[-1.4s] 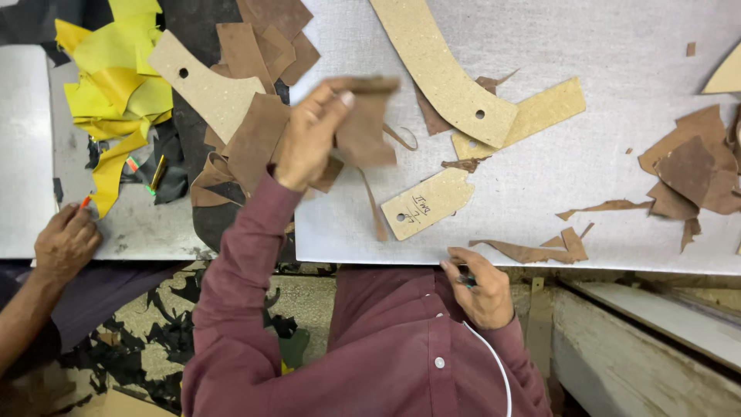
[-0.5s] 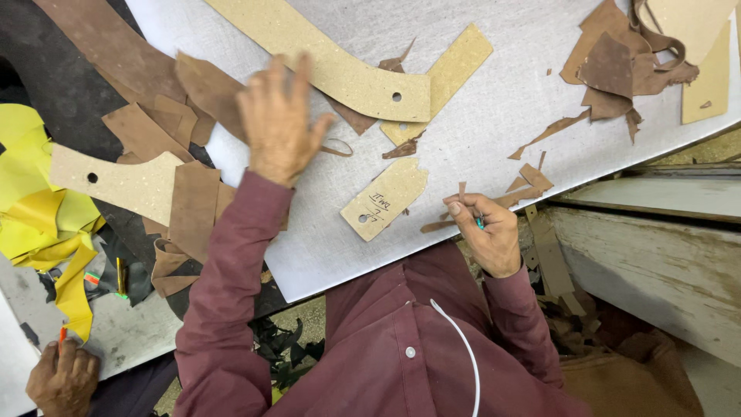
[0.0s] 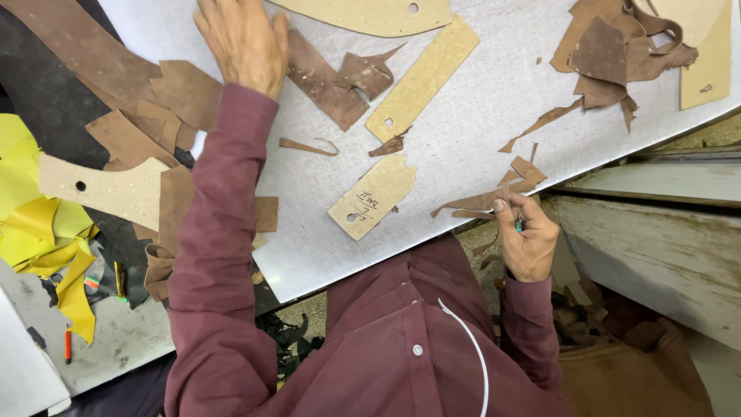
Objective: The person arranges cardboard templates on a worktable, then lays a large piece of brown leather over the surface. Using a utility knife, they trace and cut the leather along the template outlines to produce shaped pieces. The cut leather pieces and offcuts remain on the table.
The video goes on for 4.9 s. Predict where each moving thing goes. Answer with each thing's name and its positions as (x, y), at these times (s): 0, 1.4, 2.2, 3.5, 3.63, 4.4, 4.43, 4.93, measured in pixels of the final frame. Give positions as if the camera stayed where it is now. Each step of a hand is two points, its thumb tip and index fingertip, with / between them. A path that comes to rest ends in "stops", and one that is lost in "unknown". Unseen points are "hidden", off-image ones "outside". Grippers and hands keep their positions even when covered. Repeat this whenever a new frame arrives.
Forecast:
teal utility knife: (518, 224) (644, 96) (489, 179) hidden hidden hidden hidden (504, 219)
tag-shaped cardboard template with writing: (373, 196) (373, 196) (373, 196) (373, 196) (373, 196) (373, 196) (373, 196) (408, 203)
long curved cardboard template: (353, 9) (391, 4) stops
tag-shaped brown leather piece: (600, 51) (622, 56) (328, 136) (223, 110) stops
jagged dark leather scrap: (368, 72) (419, 102) (496, 141) hidden hidden hidden hidden hidden
bunch of brown leather offcuts: (616, 49) (616, 49) (616, 49) (613, 37) (596, 63) (490, 186) (483, 206) hidden
left hand: (284, 6)/outside (427, 109)/(428, 103) (306, 139)/(309, 137) (580, 65)/(574, 41) (549, 83)/(548, 77) (482, 229)/(487, 217) (483, 239)/(485, 227) (416, 222)/(398, 207)
right hand: (498, 202)/(502, 194) (638, 81)/(640, 68) (461, 184)/(461, 170) (643, 56)/(677, 38) (626, 60)/(633, 59) (511, 177)/(512, 172) (506, 202)/(505, 199) (481, 225)/(479, 202)

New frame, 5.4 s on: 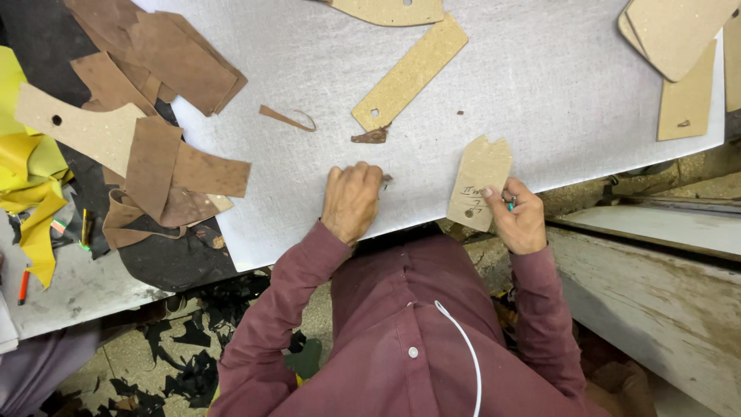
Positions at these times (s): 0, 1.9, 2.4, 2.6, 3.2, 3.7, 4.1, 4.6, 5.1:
teal utility knife: (509, 204) (514, 208) (506, 203) (561, 195) (714, 86) outside (738, 165) (714, 134) hidden
tag-shaped cardboard template with writing: (479, 183) (483, 180) (473, 183) (528, 166) (690, 54) outside outside stops
narrow rectangular cardboard template: (410, 73) (410, 73) (410, 74) (398, 75) outside outside outside stops
stack of rounded cardboard templates: (674, 30) (674, 30) (674, 30) (674, 30) (674, 30) (719, 2) outside stops
small rectangular cardboard template: (687, 98) (687, 98) (687, 98) (687, 98) (687, 98) (687, 98) (676, 85) (663, 135) outside
small brown leather scrap with frayed tail: (383, 180) (384, 203) stops
left hand: (372, 174)/(368, 166) outside (402, 137)/(368, 91) (389, 116)/(358, 87) (629, 49)/outside (675, 2)/outside outside outside (473, 99)/(432, 69)
right hand: (486, 193)/(484, 186) (495, 180)/(495, 178) (483, 189)/(482, 185) (546, 179)/(541, 168) (701, 72)/(694, 62) outside (665, 109)/(722, 80) (689, 125)/(683, 118) (691, 96)/(700, 76)

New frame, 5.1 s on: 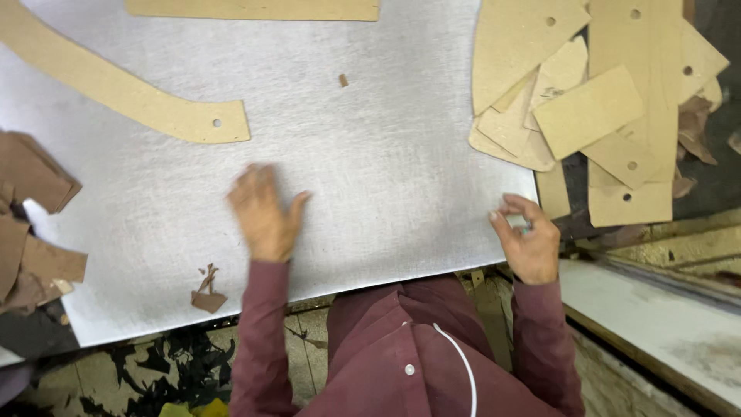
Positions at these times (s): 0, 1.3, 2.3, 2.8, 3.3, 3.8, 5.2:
teal utility knife: hidden (520, 194) (334, 137) outside (338, 48) (364, 290) (336, 400)
triangular cardboard template: (518, 41) (462, 139) outside outside outside (284, 145) (365, 360)
large cardboard panel template: (252, 8) (252, 8) (252, 8) outside outside (311, 150) (347, 347)
left hand: (310, 197)/(267, 171) (285, 290)/(263, 274) (262, 244)/(218, 212) (245, 242)/(207, 220) (239, 240)/(202, 221) (240, 211)/(262, 188) (303, 262)/(298, 206)
right hand: (495, 210)/(508, 190) (515, 150)/(523, 151) (309, 70)/(329, 65) outside (295, 2)/(308, 15) (339, 277)/(342, 260) (376, 371)/(371, 368)

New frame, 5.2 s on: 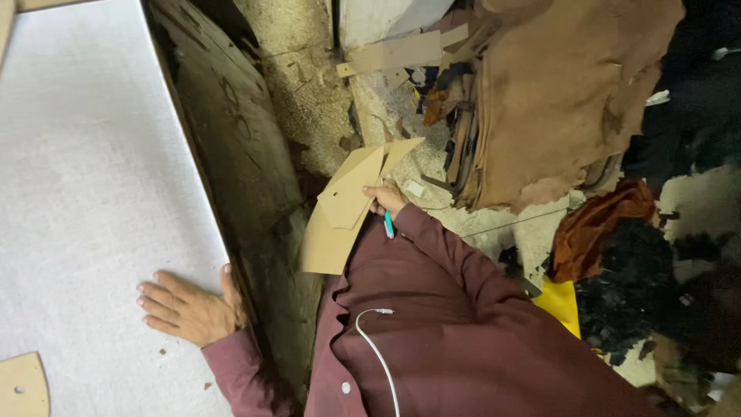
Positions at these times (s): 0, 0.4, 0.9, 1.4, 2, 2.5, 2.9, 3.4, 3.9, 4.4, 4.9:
teal utility knife: (388, 220) (417, 133) (382, 172) (342, 218) (229, 203) (149, 190) (141, 183) (138, 178) (149, 183) (160, 169) (176, 178)
triangular cardboard template: (350, 191) (390, 76) (388, 44) hidden hidden hidden hidden hidden hidden hidden hidden
large cardboard panel template: (345, 211) (380, 93) (401, 63) stops
left hand: (226, 265)/(153, 275) (218, 273)/(146, 283) (223, 268)/(152, 279) (293, 280)/(230, 277) (221, 271)/(173, 312) (237, 251)/(201, 272) (249, 262)/(235, 260) outside outside outside outside
right hand: (354, 178)/(354, 184) (394, 82)/(397, 91) (376, 178)/(377, 179) (321, 224)/(321, 228) (227, 222)/(229, 219) (158, 211)/(155, 207) (148, 205)/(153, 200) (142, 201)/(143, 194) (148, 203)/(153, 196) (158, 185)/(167, 180) (161, 189)/(167, 179)

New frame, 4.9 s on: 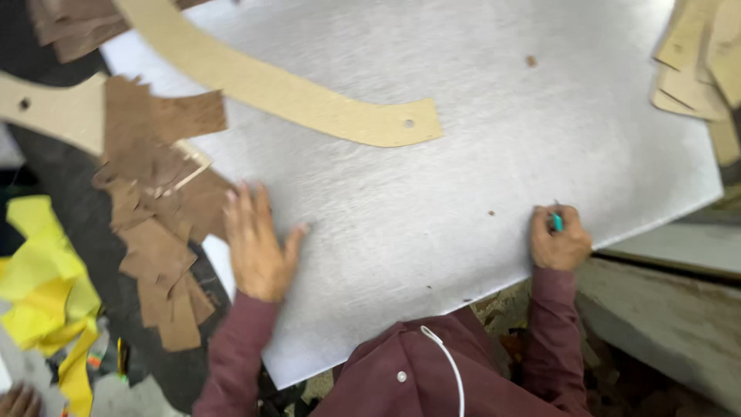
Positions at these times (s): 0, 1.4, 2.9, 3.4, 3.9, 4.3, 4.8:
teal utility knife: (557, 220) (548, 53) (492, 407) outside outside outside outside
left hand: (298, 228)/(250, 191) (482, 315)/(489, 302) unknown
right hand: (544, 206)/(551, 210) (537, 55)/(548, 48) (497, 400)/(497, 398) outside outside outside outside

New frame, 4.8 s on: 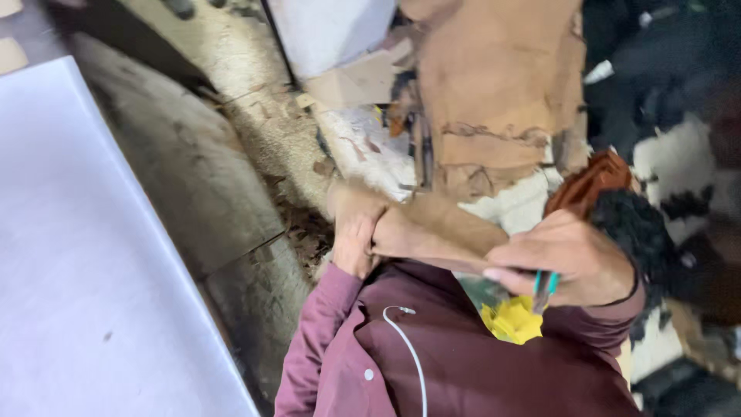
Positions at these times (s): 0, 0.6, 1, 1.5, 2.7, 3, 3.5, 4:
teal utility knife: (544, 287) (185, 271) outside (83, 120) (48, 155) (18, 155) hidden hidden
large brown leather hide: (434, 232) (258, 144) (140, 303) (152, 290) (172, 341) (170, 368) (187, 318) (137, 296)
left hand: (382, 245)/(384, 205) outside outside outside outside outside outside outside
right hand: (496, 279)/(493, 265) (131, 32)/outside outside (85, 143)/(65, 109) (69, 194)/(36, 154) (48, 191)/(23, 163) outside outside

